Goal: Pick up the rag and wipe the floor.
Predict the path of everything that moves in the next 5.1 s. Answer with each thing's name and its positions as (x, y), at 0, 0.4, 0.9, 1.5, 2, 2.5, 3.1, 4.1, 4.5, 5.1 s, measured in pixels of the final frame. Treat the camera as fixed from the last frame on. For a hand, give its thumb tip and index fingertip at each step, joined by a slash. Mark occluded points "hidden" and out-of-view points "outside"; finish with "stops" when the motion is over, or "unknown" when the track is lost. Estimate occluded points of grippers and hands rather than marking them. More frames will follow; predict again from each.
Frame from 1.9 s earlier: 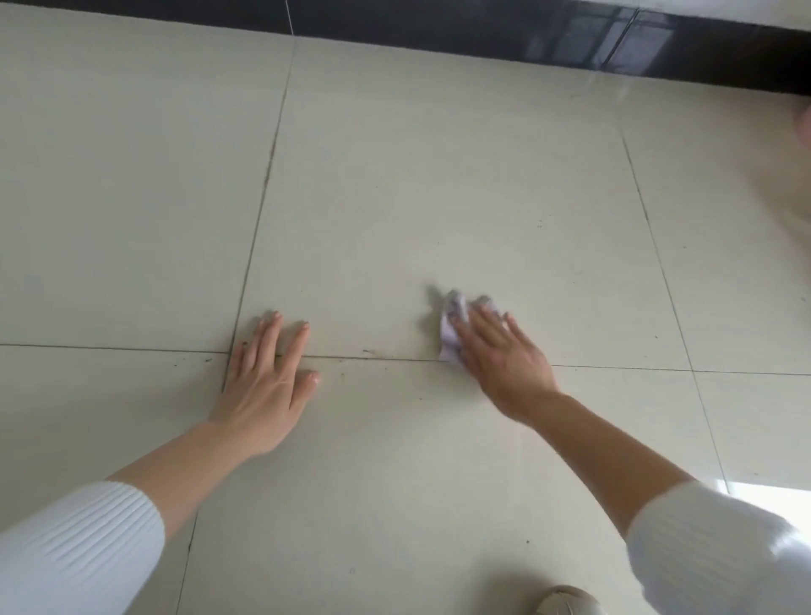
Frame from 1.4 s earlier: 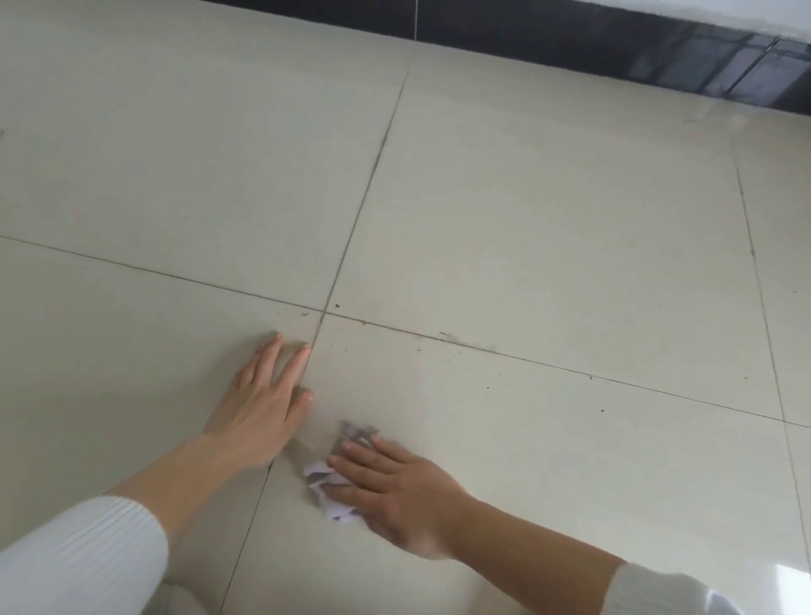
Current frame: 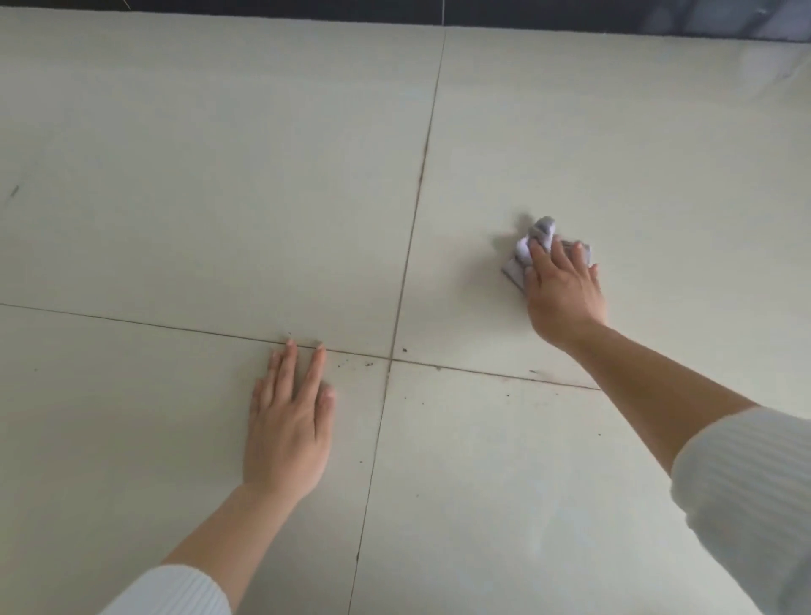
small grey-lilac rag: (540, 252) (324, 457) (566, 221) (481, 196) (535, 115) (459, 170) (410, 161) (401, 320) (313, 364) (359, 397)
left hand: (325, 388)/(317, 346) (284, 351)/(274, 322) (374, 264)/(363, 229) (387, 217)/(376, 186) (386, 214)/(376, 184) (384, 217)/(376, 188) (376, 213)/(372, 189) (295, 315)/(304, 266) (222, 362)/(250, 310) (209, 390)/(217, 336)
right hand: (531, 262)/(529, 234) (358, 482)/(320, 455) (557, 234)/(562, 206) (478, 221)/(469, 198) (524, 127)/(531, 106) (475, 185)/(453, 166) (417, 175)/(404, 158) (406, 344)/(411, 293) (311, 403)/(305, 356) (361, 438)/(354, 376)

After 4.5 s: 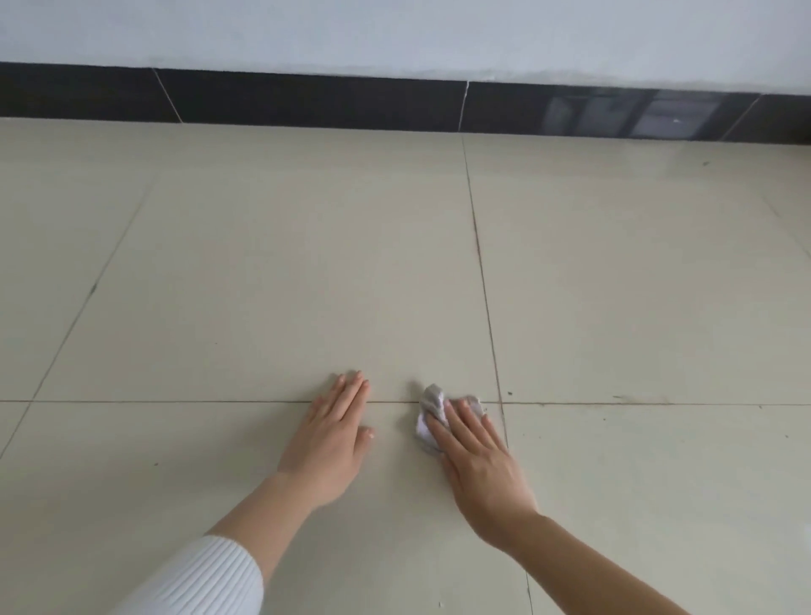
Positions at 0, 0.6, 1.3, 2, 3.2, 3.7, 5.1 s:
small grey-lilac rag: (440, 417) (488, 440) (522, 353) (479, 320) (339, 291) (386, 226) (441, 205)
left hand: (368, 426)/(363, 376) (345, 457)/(339, 404) (325, 453)/(312, 398) (292, 387)/(272, 349) (299, 319)/(238, 281) stops
right hand: (447, 453)/(430, 411) (497, 479)/(480, 422) (519, 377)/(514, 336) (475, 337)/(476, 304) (352, 304)/(337, 289) (385, 242)/(384, 215) (437, 232)/(441, 193)

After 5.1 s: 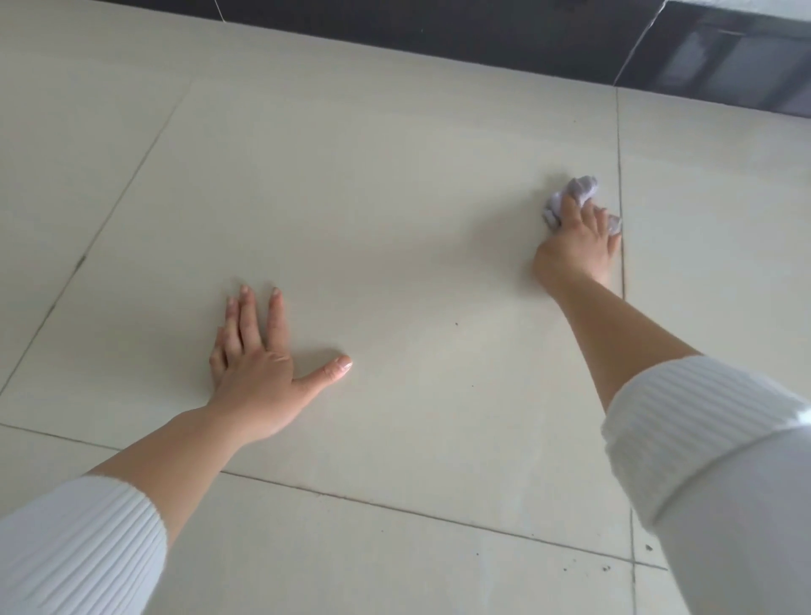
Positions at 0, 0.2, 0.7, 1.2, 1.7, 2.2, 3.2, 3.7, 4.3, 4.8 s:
small grey-lilac rag: (575, 207) (482, 243) (417, 419) outside (474, 575) (383, 614) (424, 417) outside (202, 414) (258, 420)
left hand: (347, 360)/(273, 286) (349, 361)/(275, 286) (341, 388)/(294, 332) (312, 556)/(282, 472) (290, 603)/(276, 508) outside/(187, 578) (154, 550)/(139, 472) (102, 547)/(110, 471) (60, 550)/(69, 472) outside/(54, 486)
right hand: (560, 247)/(578, 186) (490, 276)/(472, 234) (447, 455)/(403, 410) outside outside/(463, 558) outside/(370, 613) (416, 456)/(409, 395) outside (222, 455)/(200, 396) (277, 445)/(253, 396)

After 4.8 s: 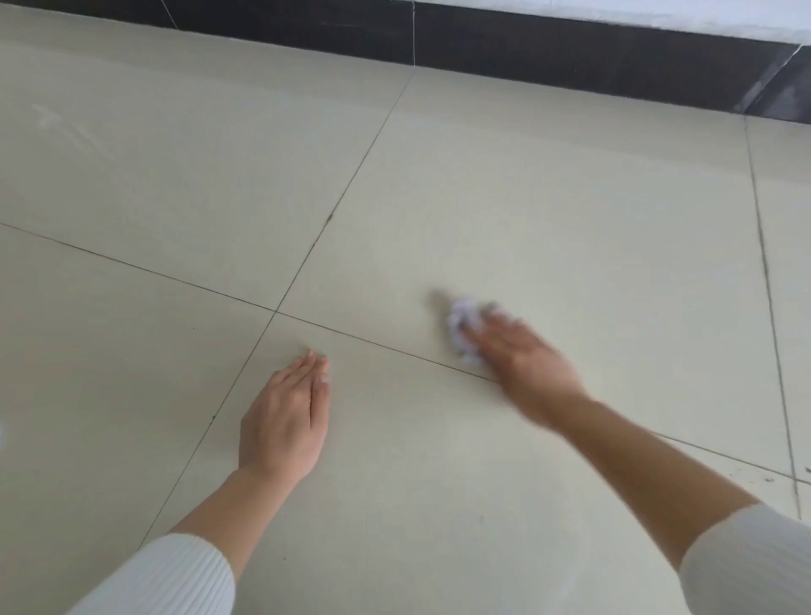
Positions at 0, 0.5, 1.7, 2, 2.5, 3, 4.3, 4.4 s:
small grey-lilac rag: (469, 330) (440, 406) (440, 526) (609, 405) (400, 385) (384, 282) (450, 161) (520, 160)
left hand: (318, 374)/(322, 359) (339, 377)/(316, 357) (351, 481)/(342, 430) (264, 474)/(256, 421) (315, 373)/(311, 330) (360, 236)/(321, 212) (382, 258)/(318, 204) (383, 260)/(320, 203)
right hand: (484, 348)/(465, 312) (478, 458)/(438, 399) (493, 566)/(437, 527) (611, 441)/(599, 380) (432, 417)/(398, 382) (393, 302)/(374, 272) (457, 178)/(449, 149) (515, 175)/(527, 148)

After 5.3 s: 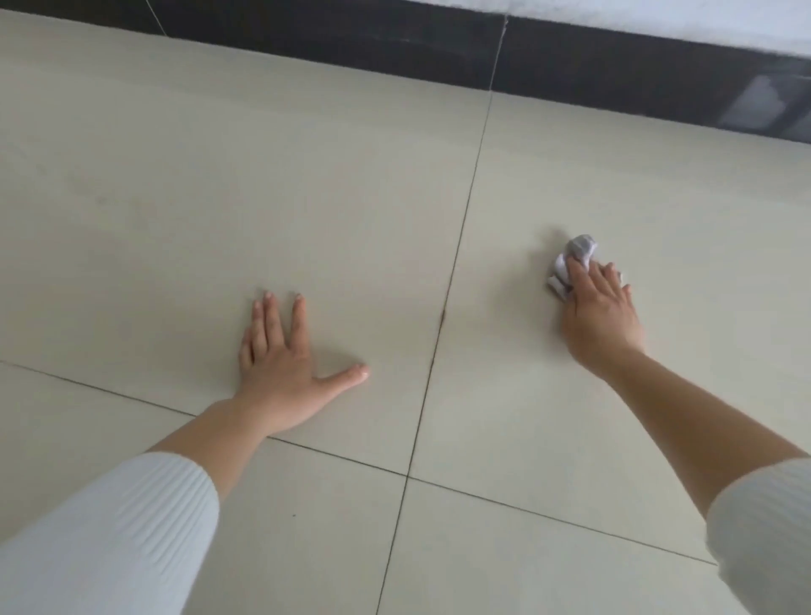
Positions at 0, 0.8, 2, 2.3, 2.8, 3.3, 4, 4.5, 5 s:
small grey-lilac rag: (577, 266) (421, 292) (468, 442) (275, 592) outside outside (127, 576) (437, 522) outside
left hand: (370, 369)/(298, 291) (365, 374)/(294, 293) (216, 497)/(231, 431) (170, 554)/(187, 478) outside/(138, 555) outside/(106, 510) outside/(57, 502) outside/(40, 496) outside
right hand: (576, 295)/(572, 253) (429, 318)/(412, 290) (455, 482)/(476, 413) outside/(254, 576) outside outside outside/(125, 570) (418, 551)/(438, 498) outside

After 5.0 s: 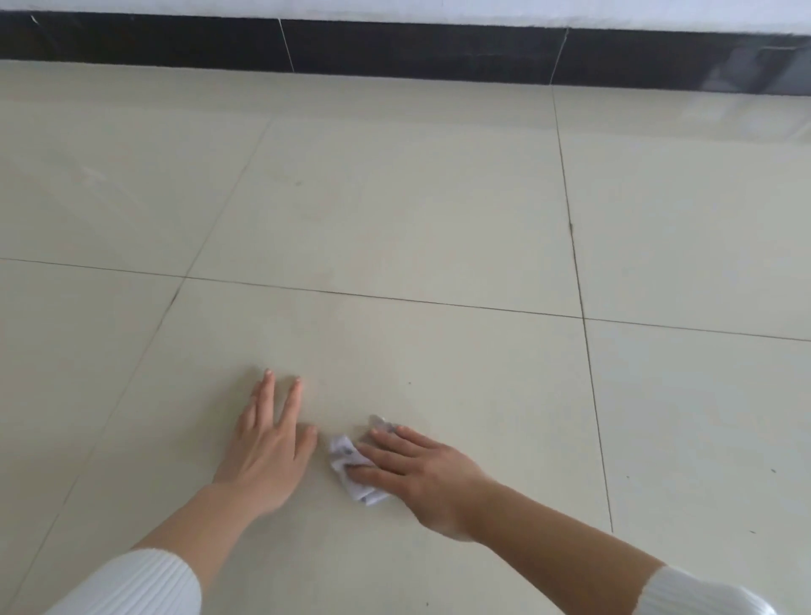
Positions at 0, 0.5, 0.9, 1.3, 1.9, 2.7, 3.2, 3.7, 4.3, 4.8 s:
small grey-lilac rag: (360, 465) (443, 341) (390, 366) (402, 275) (466, 321) (482, 290) (481, 226) (397, 188) (436, 144) (411, 161)
left hand: (313, 417)/(291, 371) (328, 403)/(296, 356) (290, 377)/(249, 342) (291, 378)/(254, 344) (295, 378)/(256, 343) (305, 356)/(266, 320) (356, 239)/(316, 218) stops
right hand: (408, 480)/(362, 464) (449, 373)/(439, 332) (411, 382)/(394, 359) (410, 304)/(397, 260) (486, 354)/(461, 301) (484, 316)/(483, 271) (496, 250)/(480, 210) (407, 200)/(390, 190) (431, 158)/(428, 152) (417, 176)/(406, 158)

